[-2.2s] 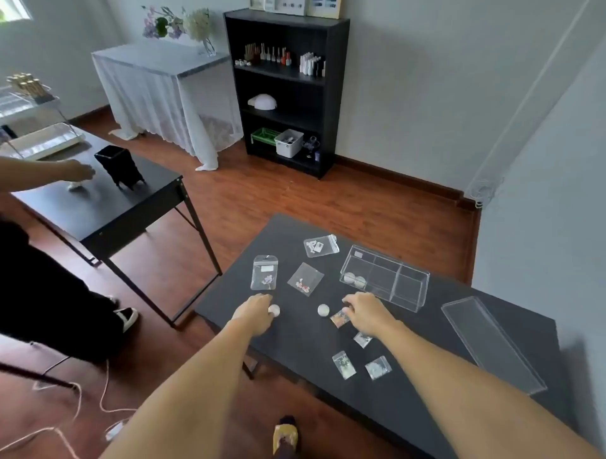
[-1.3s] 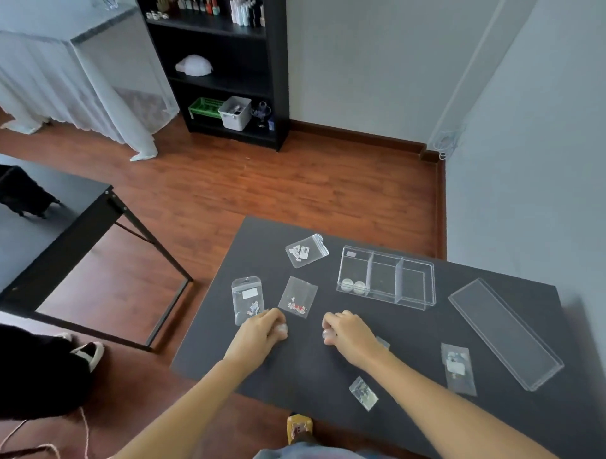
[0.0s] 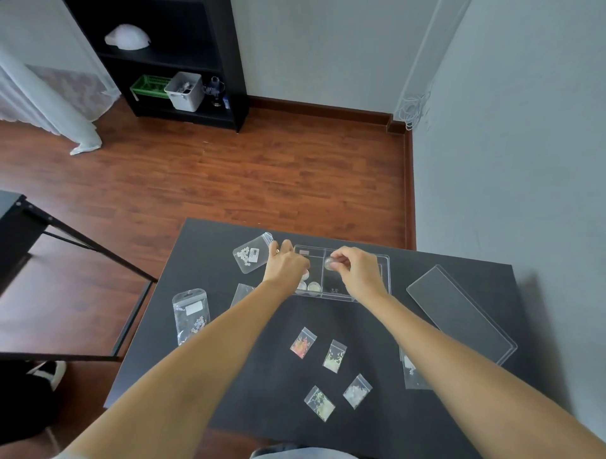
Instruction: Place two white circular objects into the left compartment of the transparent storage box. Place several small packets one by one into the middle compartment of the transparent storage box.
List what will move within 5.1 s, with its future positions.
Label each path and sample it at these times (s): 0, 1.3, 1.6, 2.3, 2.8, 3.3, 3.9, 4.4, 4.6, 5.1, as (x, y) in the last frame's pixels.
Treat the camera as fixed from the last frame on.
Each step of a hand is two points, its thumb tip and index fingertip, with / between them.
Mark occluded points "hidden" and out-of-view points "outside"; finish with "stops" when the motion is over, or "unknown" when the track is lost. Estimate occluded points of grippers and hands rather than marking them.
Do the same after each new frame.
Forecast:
small round white jar: (329, 263) (316, 276) stops
small packet of orange pieces: (303, 343) (303, 343) (303, 343) (309, 344) (335, 284) (336, 286) (330, 292) stops
small packet of pale green pieces: (334, 357) (334, 357) (334, 357) (331, 361) (363, 335) (373, 327) (351, 277) (335, 278) stops
small packet of yellow-green pieces: (319, 403) (319, 403) (319, 403) (319, 403) (319, 403) (319, 403) (319, 403) (321, 405) (321, 406) (317, 359)
left hand: (296, 269)/(307, 266) (284, 269)/(292, 266) (299, 306)/(304, 301) (298, 336)/(308, 336) (337, 275)/(339, 277) (327, 278)/(335, 271) (310, 382)/(314, 367) (316, 402)/(316, 378) (315, 399)/(315, 382) (309, 347)/(314, 345)
right hand: (331, 262)/(332, 259) (319, 268)/(314, 262) (351, 318)/(350, 320) (342, 356)/(339, 358) (367, 342)/(378, 328) (385, 332)/(390, 335) (360, 286)/(359, 283) (344, 285)/(342, 276) (346, 282)/(343, 267) (361, 321)/(358, 319)

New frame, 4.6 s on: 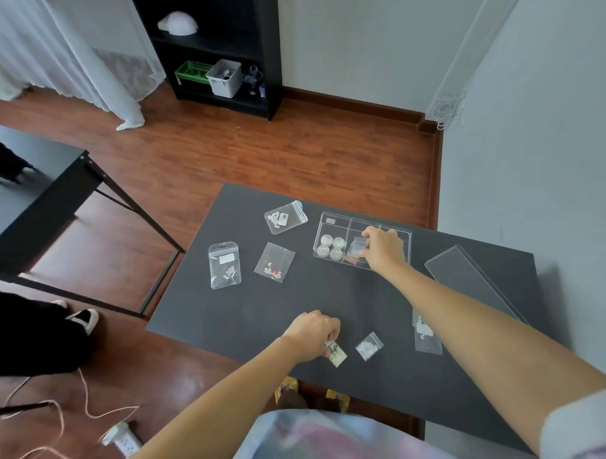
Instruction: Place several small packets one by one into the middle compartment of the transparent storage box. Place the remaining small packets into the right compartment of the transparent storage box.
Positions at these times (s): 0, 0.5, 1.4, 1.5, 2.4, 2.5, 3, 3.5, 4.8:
small packet of yellow-green pieces: (335, 354) (335, 309) (364, 252) (363, 254) (362, 259) stops
small packet of white pieces: (369, 346) (369, 346) (366, 347) (365, 348) (377, 277) (377, 259) (359, 255) (362, 255) (365, 255)
left hand: (330, 347)/(331, 333) (328, 299)/(334, 298) (360, 240)/(366, 242) (359, 239)/(366, 243) (335, 245)/(316, 222) (334, 244)/(314, 223) (334, 246)/(315, 224) (334, 245)/(315, 223) (230, 277)/(216, 249)
right hand: (367, 250)/(366, 237) (379, 282)/(376, 281) (377, 346)/(378, 334) (376, 344)/(377, 336) (384, 269)/(385, 272) (386, 250)/(384, 255) (369, 244)/(362, 250) (367, 248)/(364, 240) (265, 269)/(278, 248)

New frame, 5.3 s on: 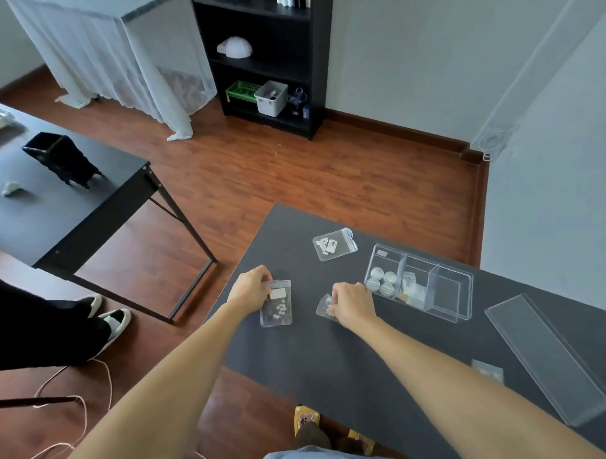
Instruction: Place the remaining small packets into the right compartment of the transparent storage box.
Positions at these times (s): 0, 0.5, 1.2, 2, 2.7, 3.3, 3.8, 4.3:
rounded clear pouch with white label: (276, 304) (357, 264) (462, 293) (454, 297) (453, 285) stops
clear bag of red and white charms: (326, 307) (407, 289) (507, 314) (507, 316) (473, 298) (449, 297) (443, 298) (443, 295)
left hand: (261, 286)/(267, 283) (343, 250)/(339, 249) (439, 269)/(452, 273) (448, 294)/(455, 276) (425, 288)/(413, 254) (427, 298)/(391, 251) (427, 298)/(390, 252) (427, 296)/(411, 251)
right hand: (332, 304)/(335, 299) (412, 286)/(423, 286) (512, 318)/(531, 302) (517, 326)/(523, 316) (490, 308)/(492, 269) (467, 302)/(465, 289) (450, 305)/(451, 289) (495, 328)/(486, 315)

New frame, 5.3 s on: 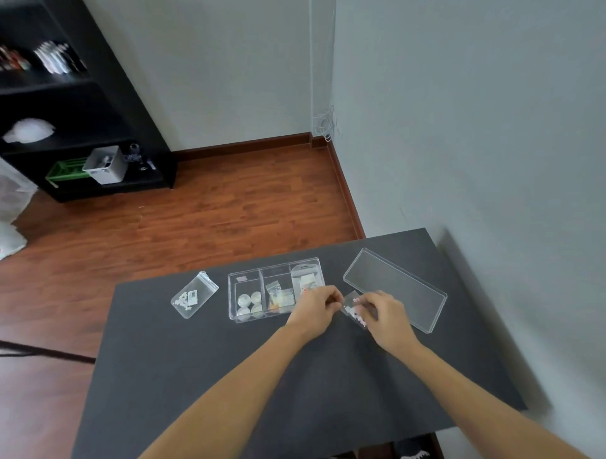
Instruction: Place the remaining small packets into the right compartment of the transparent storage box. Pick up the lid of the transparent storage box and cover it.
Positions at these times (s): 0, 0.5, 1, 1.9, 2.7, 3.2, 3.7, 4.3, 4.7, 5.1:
narrow clear bag with white label: (354, 309) (304, 275) (300, 280) (301, 282) (301, 282) hidden hidden hidden hidden hidden
clear zip bag of white charms: (194, 294) (194, 294) (194, 294) (196, 295) (272, 271) (302, 281) (303, 282) (314, 280) (304, 283) (304, 283)
transparent rectangular box lid: (396, 289) (396, 289) (396, 289) (396, 289) (396, 289) (396, 289) (396, 289) (396, 289) (382, 281) (388, 285)
left hand: (334, 303)/(341, 304) (276, 292)/(252, 269) (276, 293)/(251, 270) (192, 312)/(178, 292) (257, 277)/(259, 277) (286, 284)/(287, 280) (286, 284)/(289, 276) (303, 266)/(308, 256) (348, 269)/(350, 256) (357, 284)/(352, 258)
right hand: (360, 309)/(356, 306) (312, 278)/(308, 269) (303, 288)/(299, 276) (302, 305)/(306, 251) (302, 305)/(308, 250) (310, 285)/(305, 262) (309, 291)/(306, 275) (343, 269)/(336, 267) (409, 292)/(411, 278) (420, 305)/(424, 294)

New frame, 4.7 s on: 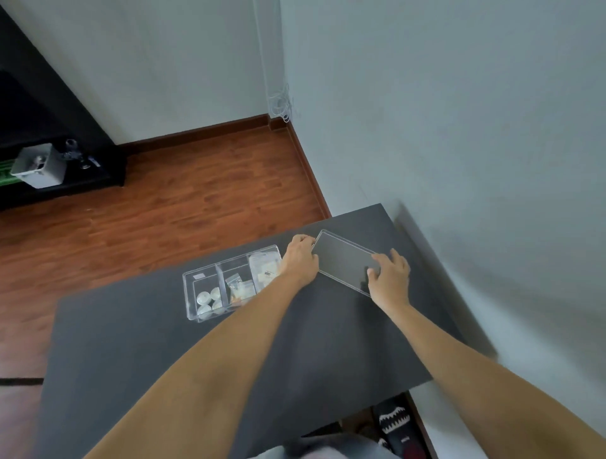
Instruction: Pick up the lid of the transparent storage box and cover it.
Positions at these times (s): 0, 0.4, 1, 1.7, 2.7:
transparent rectangular box lid: (347, 262) (354, 265) (330, 235) (224, 256) (235, 278)
left hand: (312, 254)/(314, 241) (323, 268)/(317, 243) (278, 247)/(277, 213) (157, 266)/(168, 274) (177, 295)/(175, 306)
right hand: (373, 270)/(374, 256) (384, 282)/(388, 271) (391, 242)/(377, 235) (273, 248)/(275, 243) (283, 262)/(293, 278)

